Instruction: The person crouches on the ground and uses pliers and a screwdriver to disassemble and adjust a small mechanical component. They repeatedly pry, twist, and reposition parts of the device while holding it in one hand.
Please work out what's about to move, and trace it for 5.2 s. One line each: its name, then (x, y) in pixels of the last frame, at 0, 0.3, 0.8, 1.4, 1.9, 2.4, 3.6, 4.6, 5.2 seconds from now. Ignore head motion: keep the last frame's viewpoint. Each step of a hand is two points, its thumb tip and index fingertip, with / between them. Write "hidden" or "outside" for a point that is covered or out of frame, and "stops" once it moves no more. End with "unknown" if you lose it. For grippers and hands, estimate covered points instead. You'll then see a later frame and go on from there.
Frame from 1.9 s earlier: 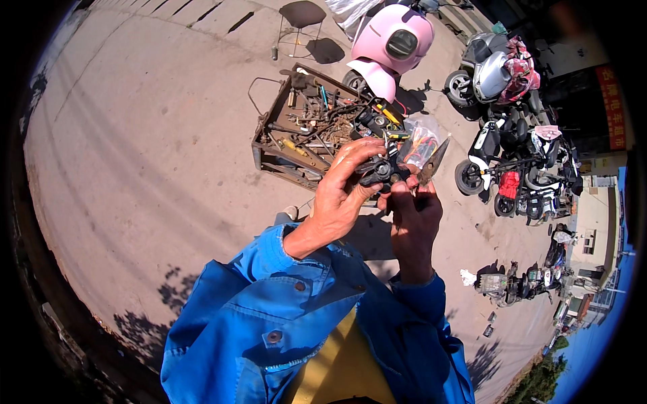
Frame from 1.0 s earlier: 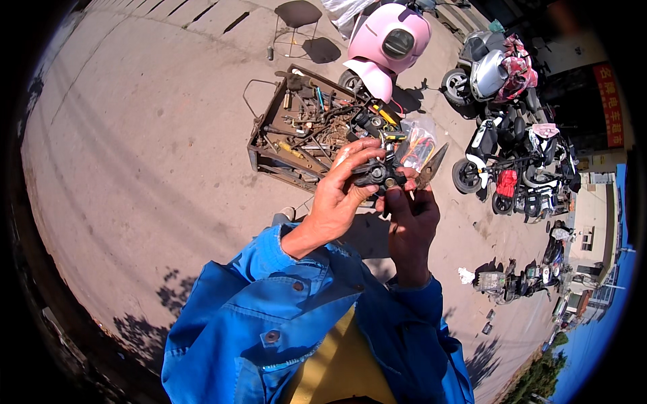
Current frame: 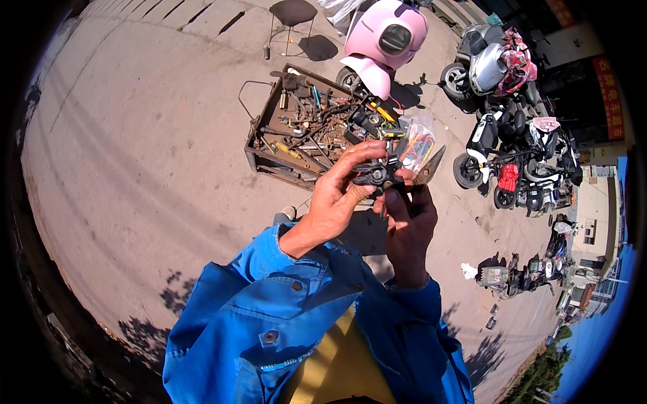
red-handled needle-nose pliers: (422, 179) (420, 176) (418, 174) (422, 172) (423, 170) (423, 167) (418, 167) (428, 161) (430, 162)
left hand: (377, 187)/(382, 152) (374, 184)/(381, 151) (375, 182)/(377, 151) (376, 192)/(366, 161) (374, 195)/(365, 163) (374, 193)/(362, 164) (377, 194)/(353, 170) (372, 188)/(360, 171) (373, 189)/(361, 173)
right hand: (387, 193)/(398, 173) (385, 192)/(398, 172) (388, 187)/(395, 169) (390, 181)/(399, 165) (393, 176)/(402, 161) (392, 173)/(403, 157) (386, 176)/(400, 155) (393, 171)/(408, 152) (396, 172)/(411, 152)

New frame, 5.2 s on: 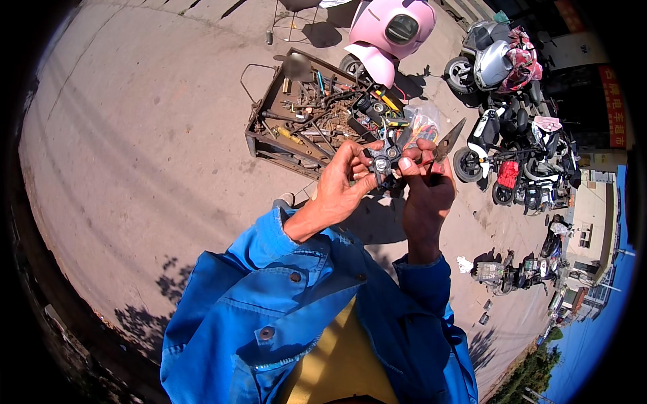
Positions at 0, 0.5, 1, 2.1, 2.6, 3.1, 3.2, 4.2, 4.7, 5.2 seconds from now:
small black metal mechanical component: (385, 161) (386, 159) (387, 157) (390, 160) (387, 156) (385, 158) (384, 159) (381, 165) (377, 163) (366, 161)
red-handled needle-nose pliers: (440, 153) (441, 149) (444, 147) (450, 150) (445, 147) (441, 149) (439, 151) (435, 158) (429, 157) (402, 152)
left hand: (381, 177)/(368, 160) (382, 178)/(368, 159) (382, 174)/(370, 153) (385, 176)/(376, 152) (383, 172)/(370, 154) (380, 170)/(370, 153) (380, 170)/(370, 154) (371, 175)/(368, 158) (370, 172)/(366, 156) (358, 169)/(352, 155)
right hand: (405, 161)/(420, 141) (408, 158)/(421, 140) (409, 156)/(422, 137) (415, 160)/(427, 138) (410, 156)/(423, 136) (406, 158)/(420, 138) (404, 159)/(419, 140) (402, 166)/(415, 148) (397, 166)/(410, 147) (380, 160)/(388, 147)

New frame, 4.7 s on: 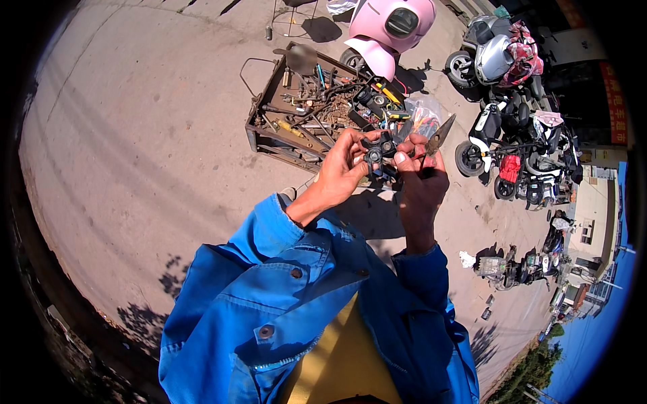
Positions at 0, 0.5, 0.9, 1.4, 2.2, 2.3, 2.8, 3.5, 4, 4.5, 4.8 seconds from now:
small black metal mechanical component: (379, 153) (368, 153) (364, 154) (364, 160) (366, 159) (366, 158) (369, 157) (375, 146) stops
red-handled needle-nose pliers: (432, 146) (404, 143) (400, 147) (398, 152) (401, 150) (402, 150) (411, 149) (409, 137) (414, 142) (415, 147) (416, 156)
left hand: (372, 163)/(368, 146) (360, 160)/(354, 147) (351, 162)/(351, 152) (351, 162)/(352, 152) (357, 166)/(353, 153) (359, 166)/(355, 150) (362, 167)/(364, 144) (372, 161)/(368, 128) stops
right hand: (399, 155)/(412, 136) (381, 151)/(390, 139) (377, 156)/(385, 144) (374, 163)/(383, 151) (379, 159)/(386, 148) (379, 159)/(387, 147) (385, 158)/(395, 143) (398, 152)/(402, 136) (411, 156)/(405, 140) (416, 157)/(407, 143) (419, 163)/(411, 149)

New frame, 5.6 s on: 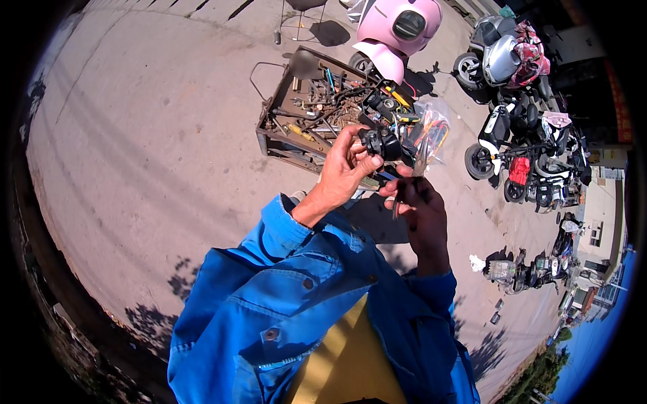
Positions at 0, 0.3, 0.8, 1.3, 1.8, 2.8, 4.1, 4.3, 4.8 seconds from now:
small black metal mechanical component: (382, 143) (382, 142) (385, 143) (390, 146) (387, 150) (378, 176) (365, 169) (362, 165) (375, 166)
red-handled needle-nose pliers: (417, 174) (413, 176) (413, 175) (420, 175) (419, 177) (410, 200) (407, 201) (406, 202) (407, 191)
left hand: (380, 159)/(371, 134) (380, 159)/(371, 133) (384, 159)/(373, 131) (389, 165)/(375, 135) (375, 165)/(373, 136) (367, 170)/(379, 151) (370, 179)/(364, 158) (368, 174)/(359, 155) (368, 172)/(385, 158)
right hand: (409, 183)/(399, 171) (402, 191)/(394, 175) (401, 198)/(395, 180) (406, 198)/(401, 178) (405, 202)/(408, 181) (411, 220)/(417, 195) (396, 217)/(392, 205) (396, 219)/(393, 206) (393, 204)/(393, 189)

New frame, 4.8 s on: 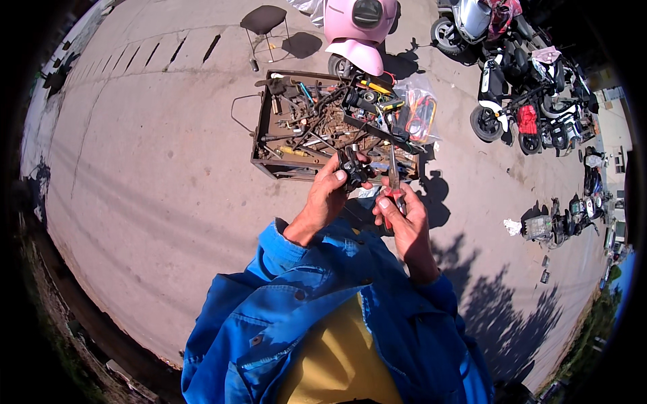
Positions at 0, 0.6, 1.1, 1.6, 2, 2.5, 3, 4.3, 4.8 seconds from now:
small black metal mechanical component: (353, 168) (345, 171) (338, 173) (331, 174) (319, 175) (336, 179) (388, 163) (408, 166) (408, 171)
red-handled needle-nose pliers: (394, 182) (375, 182) (364, 187) (379, 181) (369, 172) hidden hidden hidden hidden
left hand: (345, 175)/(362, 156) (339, 182)/(353, 163) (335, 187)/(346, 163) (320, 170)/(339, 159) (304, 167)/(319, 162) (334, 182)/(332, 166) (396, 178)/(384, 151) (429, 187)/(411, 155) (430, 188)/(414, 161)
right hand: (382, 198)/(381, 183) (362, 198)/(366, 183) (354, 204)/(362, 188) (367, 192)/(370, 180) (368, 180)/(374, 170) (358, 167)/(355, 151) (399, 169)/(389, 138) (413, 173)/(403, 145) (413, 177)/(405, 153)

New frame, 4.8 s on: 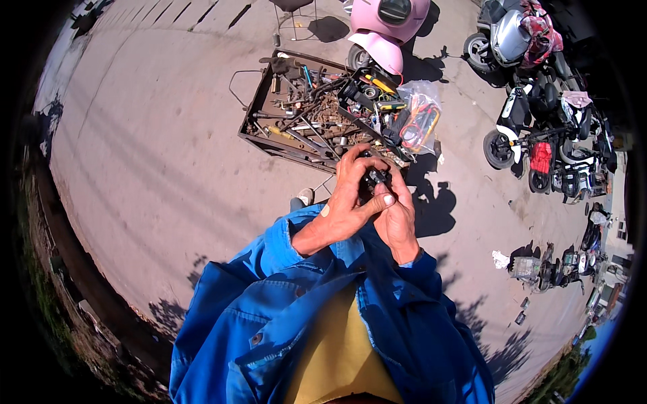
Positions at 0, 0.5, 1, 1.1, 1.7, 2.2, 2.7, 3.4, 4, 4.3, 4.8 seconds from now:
small black metal mechanical component: (373, 178) (379, 192) (390, 225) (395, 228) (400, 231) (395, 225) (394, 231) (401, 221) (405, 219) (404, 215) (399, 212)
left hand: (392, 202)/(382, 168) (396, 218)/(391, 187) (396, 245)/(405, 223) (396, 249)/(408, 227) (400, 251)/(413, 229) (394, 249)/(408, 224) (390, 253)/(407, 233) (390, 213)/(406, 210) unknown
right hand: (378, 186)/(378, 157) (389, 204)/(384, 175) (399, 233)/(394, 216) (399, 237)/(397, 220) (402, 242)/(406, 222) (396, 232)/(403, 209) (393, 245)/(399, 221) (394, 232)/(411, 213) (401, 232)/(413, 210) (400, 229)/(412, 208) (394, 226)/(408, 203)

